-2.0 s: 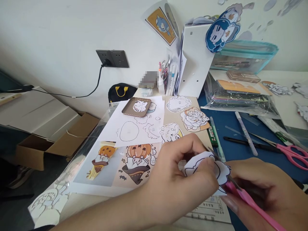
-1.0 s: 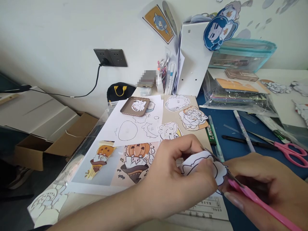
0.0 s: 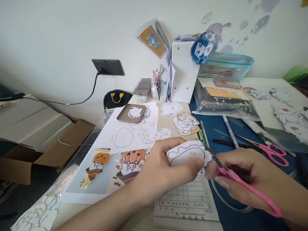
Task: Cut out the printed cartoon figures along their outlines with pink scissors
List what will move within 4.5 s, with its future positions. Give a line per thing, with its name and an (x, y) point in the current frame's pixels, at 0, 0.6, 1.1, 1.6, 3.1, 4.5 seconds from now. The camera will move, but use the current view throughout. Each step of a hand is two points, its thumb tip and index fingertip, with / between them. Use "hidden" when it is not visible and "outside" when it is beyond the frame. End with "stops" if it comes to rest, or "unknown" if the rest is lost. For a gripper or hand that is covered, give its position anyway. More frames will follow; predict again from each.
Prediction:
pink-handled scissors: (233, 175) (210, 178) (217, 186) (219, 188) (227, 184) (207, 174)
white paper cutout with wavy black outline: (189, 154) (175, 148) (176, 152) (178, 155) (179, 153) (177, 142)
left hand: (207, 162)/(199, 165) (193, 145)/(195, 166) (194, 150)/(191, 158) (199, 156)/(195, 163) (198, 158)/(197, 163) (194, 147)/(193, 161)
right hand: (212, 181)/(209, 188) (202, 184)/(200, 186) (194, 192)/(195, 190) (196, 194)/(203, 194) (209, 190)/(201, 197) (192, 182)/(194, 183)

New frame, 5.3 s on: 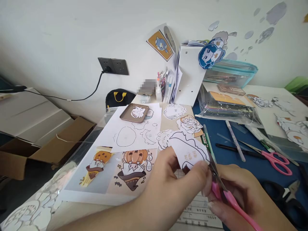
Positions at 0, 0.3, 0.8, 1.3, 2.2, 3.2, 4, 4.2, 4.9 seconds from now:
pink-handled scissors: (228, 196) (229, 197) (232, 198) (235, 198) (234, 197) (234, 195) (234, 195) (234, 194) (233, 191)
white paper cutout with wavy black outline: (190, 151) (190, 152) (190, 151) (192, 152) (191, 152) (190, 150) (190, 151) (190, 151) (196, 139)
left hand: (207, 161)/(205, 185) (209, 162)/(207, 182) (208, 166)/(207, 184) (211, 167)/(210, 195) (208, 170)/(208, 193) (206, 164)/(206, 191) (206, 166)/(208, 189) (203, 166)/(207, 187) (201, 151)/(191, 167)
right hand: (208, 204)/(218, 201) (206, 204)/(221, 201) (209, 204)/(220, 203) (218, 208)/(220, 204) (217, 207)/(220, 205) (213, 199)/(211, 200) (212, 197)/(210, 202) (207, 201)/(207, 196) (215, 199)/(213, 203)

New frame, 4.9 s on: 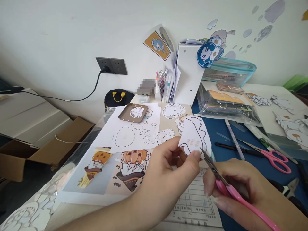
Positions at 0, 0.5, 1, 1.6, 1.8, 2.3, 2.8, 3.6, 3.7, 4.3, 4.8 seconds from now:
white paper cutout with wavy black outline: (195, 138) (196, 140) (196, 140) (196, 139) (195, 139) (195, 142) (195, 145) (191, 153) stops
left hand: (199, 151)/(190, 167) (201, 154)/(191, 169) (199, 155)/(190, 169) (198, 155)/(188, 169) (198, 153)/(190, 166) (206, 155)/(207, 172) (210, 160)/(209, 186) (208, 163)/(204, 189) (207, 162)/(204, 188) (207, 164)/(205, 193) (207, 164)/(206, 193)
right hand: (214, 199)/(212, 202) (210, 203)/(211, 203) (208, 202)/(213, 204) (212, 197)/(210, 200) (208, 192)/(209, 196) (212, 199)/(210, 195) (216, 206)/(211, 198) (214, 200)/(208, 190) (213, 198)/(206, 188) (214, 196)/(210, 192) (213, 197)/(208, 196)

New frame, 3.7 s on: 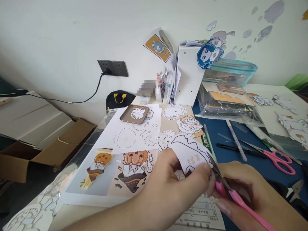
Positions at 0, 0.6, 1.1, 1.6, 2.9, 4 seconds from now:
pink-handled scissors: (233, 194) (236, 195) (236, 195) (238, 195) (246, 197) (250, 195)
white paper cutout with wavy black outline: (192, 155) (192, 154) (192, 154) (193, 153) (198, 155) (201, 156)
left hand: (208, 163)/(206, 189) (208, 165)/(206, 195) (208, 165)/(207, 195) (211, 167)/(210, 192) (216, 175)/(210, 186) (215, 160)/(207, 174)
right hand: (215, 200)/(207, 189) (216, 197)/(211, 193) (215, 199)/(210, 198) (218, 198)/(214, 201) (232, 211)/(227, 215) outside/(237, 218)

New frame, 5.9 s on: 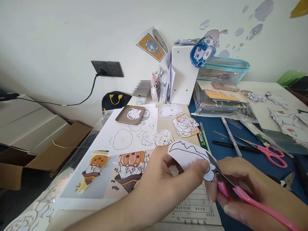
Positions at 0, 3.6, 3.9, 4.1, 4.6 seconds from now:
pink-handled scissors: (238, 191) hidden hidden (236, 170) (266, 170)
white paper cutout with wavy black outline: (193, 158) (177, 134) (179, 133) (188, 136) (183, 144)
left hand: (195, 169)/(199, 181) (187, 140)/(188, 150) (188, 140)/(189, 147) (197, 146)/(196, 153) (197, 145)/(195, 155)

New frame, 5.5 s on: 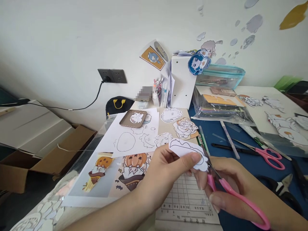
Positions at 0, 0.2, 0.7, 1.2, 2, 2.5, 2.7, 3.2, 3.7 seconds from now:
pink-handled scissors: (224, 185) (224, 185) (228, 187) (228, 186) (228, 187) (228, 186) (228, 186) (231, 188) (235, 187)
white paper cutout with wavy black outline: (189, 153) (189, 155) (189, 159) (189, 159) (188, 159) (189, 159) (189, 159) (190, 161) (193, 163)
left hand: (202, 153)/(203, 173) (204, 155)/(204, 174) (203, 160)/(202, 171) (204, 158)/(201, 168) (205, 157)/(201, 165) (203, 157)/(202, 165) (204, 157)/(202, 165) (204, 160)/(203, 165) (209, 171)/(207, 171)
right hand: (208, 203)/(211, 196) (206, 201)/(209, 194) (209, 201)/(208, 196) (210, 192)/(204, 195) (207, 188)/(203, 190) (197, 186)/(196, 185) (206, 190)/(205, 193) (201, 184)/(205, 191) (201, 185)/(202, 187)

